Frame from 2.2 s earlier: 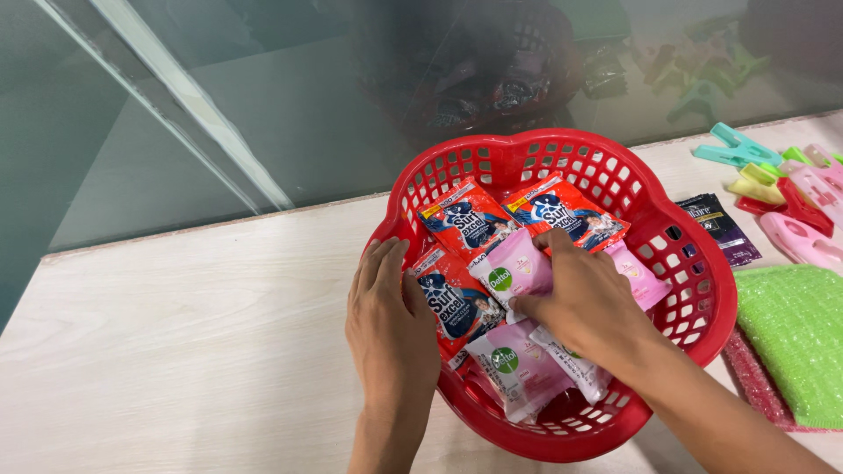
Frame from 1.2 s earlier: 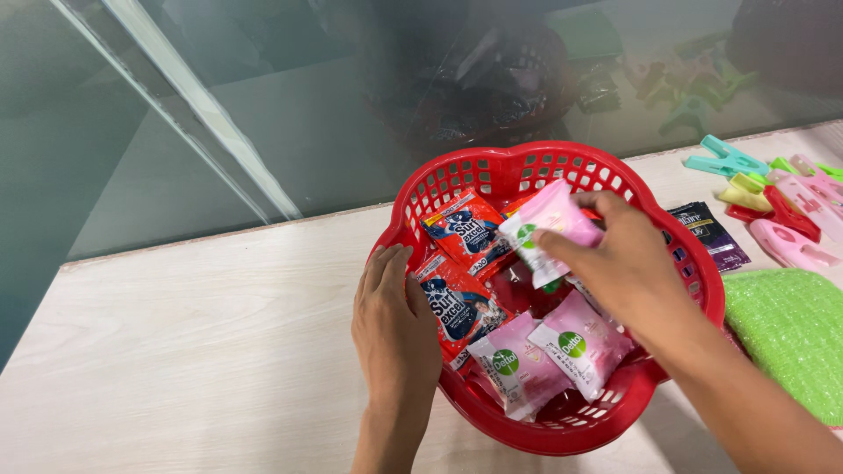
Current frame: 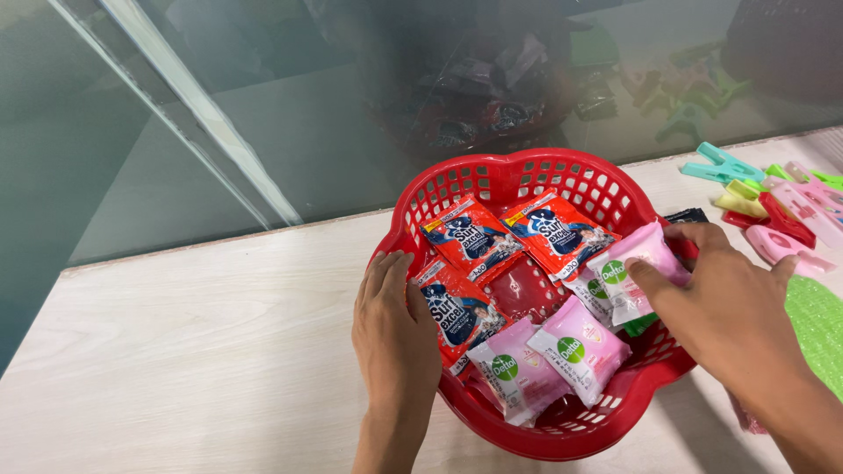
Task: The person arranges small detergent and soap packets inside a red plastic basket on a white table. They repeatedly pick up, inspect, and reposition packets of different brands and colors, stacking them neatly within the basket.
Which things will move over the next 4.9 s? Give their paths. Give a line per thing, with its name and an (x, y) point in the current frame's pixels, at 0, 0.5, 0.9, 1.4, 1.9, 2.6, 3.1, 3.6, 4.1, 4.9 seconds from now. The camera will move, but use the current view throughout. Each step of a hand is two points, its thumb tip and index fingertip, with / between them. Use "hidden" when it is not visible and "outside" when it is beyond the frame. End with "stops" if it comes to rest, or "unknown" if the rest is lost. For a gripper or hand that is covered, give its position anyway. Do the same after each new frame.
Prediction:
orange Surf Excel detergent sachets: (452, 313) (452, 313) (446, 307) (445, 313) (440, 310) (450, 291) (481, 234) (467, 222) stops
left hand: (408, 282)/(403, 256) (402, 282)/(403, 255) (399, 299)/(402, 253) (398, 294)/(402, 260) (400, 293)/(404, 261) (396, 294)/(398, 250) (396, 290)/(390, 239) stops
right hand: (636, 273)/(681, 235) (578, 262)/(598, 202) (473, 310)/(490, 303) (452, 321)/(482, 314) (440, 306)/(455, 292) (453, 285)/(451, 288) (490, 217)/(486, 225) (473, 199)/(471, 208) (471, 214)/(476, 221) (439, 246)/(441, 197)

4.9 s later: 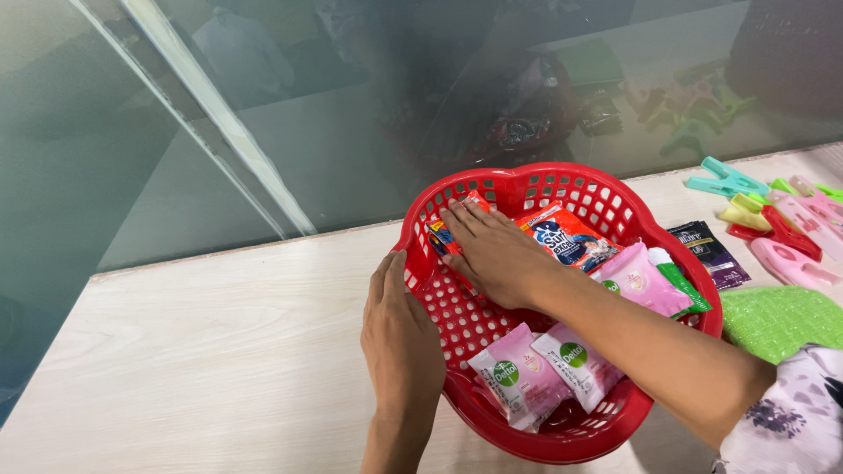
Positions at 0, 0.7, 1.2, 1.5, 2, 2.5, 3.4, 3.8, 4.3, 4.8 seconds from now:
orange Surf Excel detergent sachets: (564, 238) (564, 238) (554, 243) (552, 242) (552, 246) (556, 249) (491, 206) (477, 224) (464, 223) (464, 223)
right hand: (445, 257)/(448, 209) (568, 189)/(566, 190) (542, 242)/(567, 233) (550, 244)/(567, 237) (550, 248)/(570, 237) (549, 243)/(571, 232) (493, 189)/(493, 190) (479, 209)/(484, 209) (500, 179)/(513, 201) (447, 237)/(445, 201)

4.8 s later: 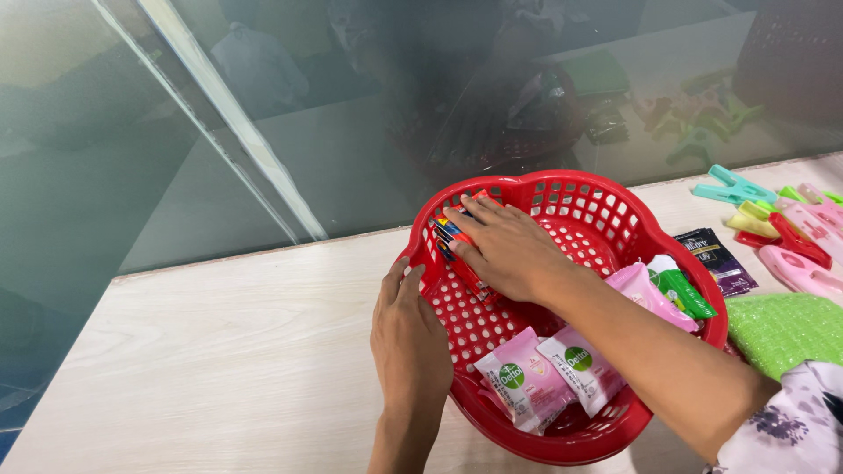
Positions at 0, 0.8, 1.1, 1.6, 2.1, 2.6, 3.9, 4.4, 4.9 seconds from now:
orange Surf Excel detergent sachets: (450, 226) (450, 226) (498, 238) (491, 239) (487, 239) (491, 242) (505, 229) (510, 214) (501, 222)
left hand: (414, 295)/(414, 268) (414, 291)/(412, 262) (444, 251)/(454, 249) (435, 252)/(459, 251) (445, 246)/(474, 241) (446, 233)/(476, 239) (489, 164)/(487, 189) (495, 260)/(492, 207) (495, 267)/(477, 215)
right hand: (454, 243)/(452, 207) (523, 165)/(513, 196) (532, 180)/(520, 212) (515, 186)/(518, 214) (506, 196)/(507, 236) (511, 234)/(510, 244) (518, 237)/(513, 237) (512, 227)/(509, 233) (536, 223)/(546, 197)

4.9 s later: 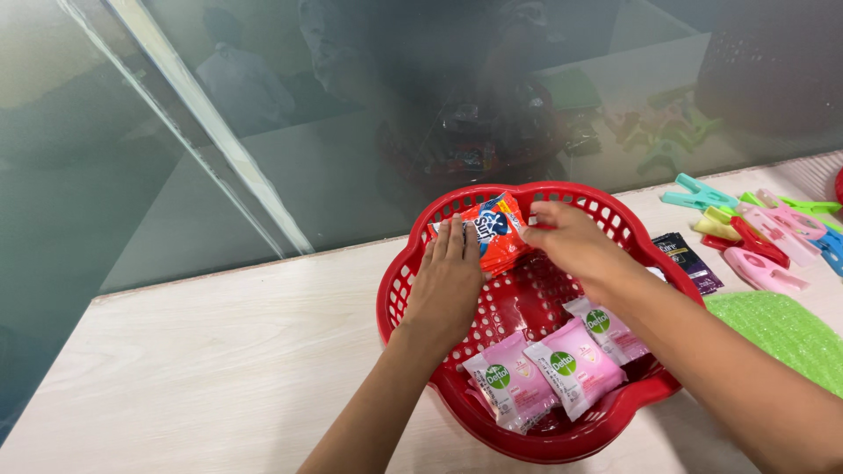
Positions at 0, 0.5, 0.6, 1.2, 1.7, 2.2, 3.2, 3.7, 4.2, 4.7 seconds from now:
orange Surf Excel detergent sachets: (491, 230) (489, 231) (491, 230) (491, 233) (492, 233) (486, 234) (475, 234) stops
left hand: (484, 274)/(467, 224) (465, 272)/(461, 217) (491, 279)/(462, 219) (475, 270)/(459, 211) (475, 277)/(453, 215) (474, 251)/(454, 218) (502, 288)/(458, 218) (495, 299)/(460, 224) (435, 277)/(412, 237) (390, 304)/(384, 285)
right hand: (524, 232)/(532, 207) (505, 238)/(504, 203) (503, 247)/(509, 194) (507, 263)/(500, 193) (526, 265)/(511, 195) (499, 245)/(499, 201) (487, 253)/(487, 206) (482, 258)/(483, 212) (486, 246)/(481, 211) (496, 233)/(487, 205)

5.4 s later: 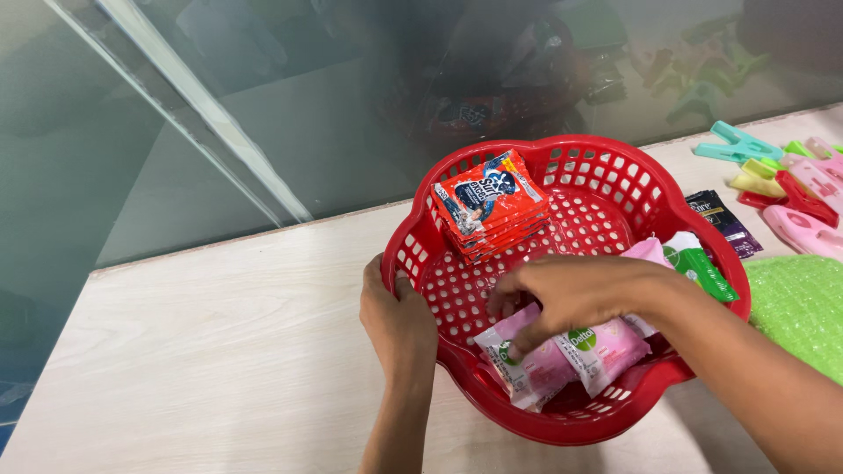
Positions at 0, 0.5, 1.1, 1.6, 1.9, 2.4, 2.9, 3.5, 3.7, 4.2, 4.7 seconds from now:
pink Dettol soap packet: (524, 358) (535, 361) (507, 304) (471, 270) (464, 286) (463, 295) (456, 296) (495, 259) (527, 238) (533, 244) (535, 246)
pink Dettol soap packet: hidden (498, 364) (507, 336) (439, 284) (442, 315) (442, 268) (429, 277) (442, 291) (454, 284) (470, 287) (469, 281)
left hand: (395, 274)/(390, 254) (394, 276)/(389, 255) (395, 275)/(389, 254) (396, 272)/(391, 254) (396, 272)/(393, 255) (396, 274)/(391, 254) (396, 273)/(391, 254) (398, 273)/(373, 249) (428, 274)/(426, 263) (444, 309)/(449, 300) (442, 290)/(450, 282)
right hand: (518, 359)/(496, 316) (545, 398)/(519, 338) (506, 335)/(499, 314) (468, 251)/(461, 254) (456, 274)/(457, 277) (463, 292)/(487, 265) (459, 293)/(469, 264) (497, 232)/(496, 233) (531, 204)/(527, 209) (538, 211)/(536, 216) (536, 214)/(537, 219)

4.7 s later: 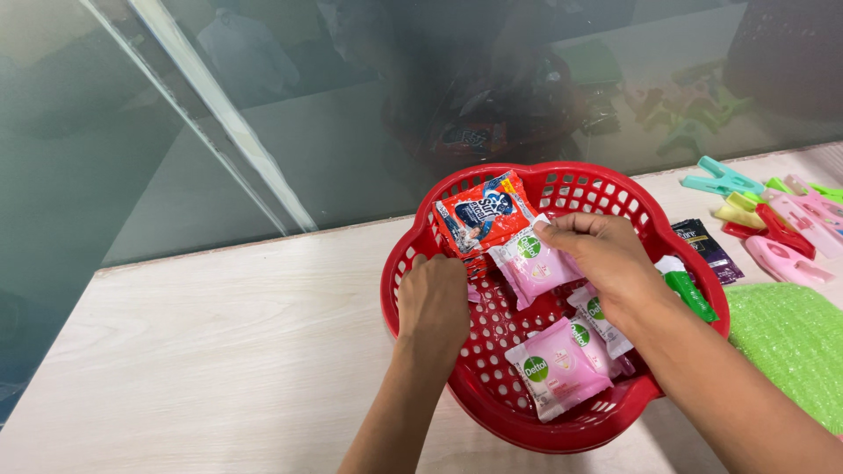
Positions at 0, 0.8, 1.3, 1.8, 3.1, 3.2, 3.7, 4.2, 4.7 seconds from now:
pink Dettol soap packet: (536, 262) (537, 263) (534, 265) (537, 264) (449, 295) (455, 292) (452, 287) stops
pink Dettol soap packet: (470, 292) (445, 286) (446, 286) (447, 285) (433, 271) (433, 271) (433, 271) (433, 271) hidden
left hand: (444, 300)/(452, 293) (468, 354)/(459, 321) (474, 361)/(465, 332) (476, 350)/(457, 310) (447, 309)/(428, 302) (458, 309)/(450, 312) (464, 324)/(464, 322) (466, 349)/(460, 326) (495, 361)/(461, 305)
right hand: (539, 230)/(539, 236) (541, 232)/(537, 239) (538, 234)/(536, 241) (541, 233)/(538, 240) (469, 293)/(468, 297) (468, 292)/(458, 292) (467, 313)/(472, 273) (475, 302)/(475, 275) (468, 300)/(487, 288)

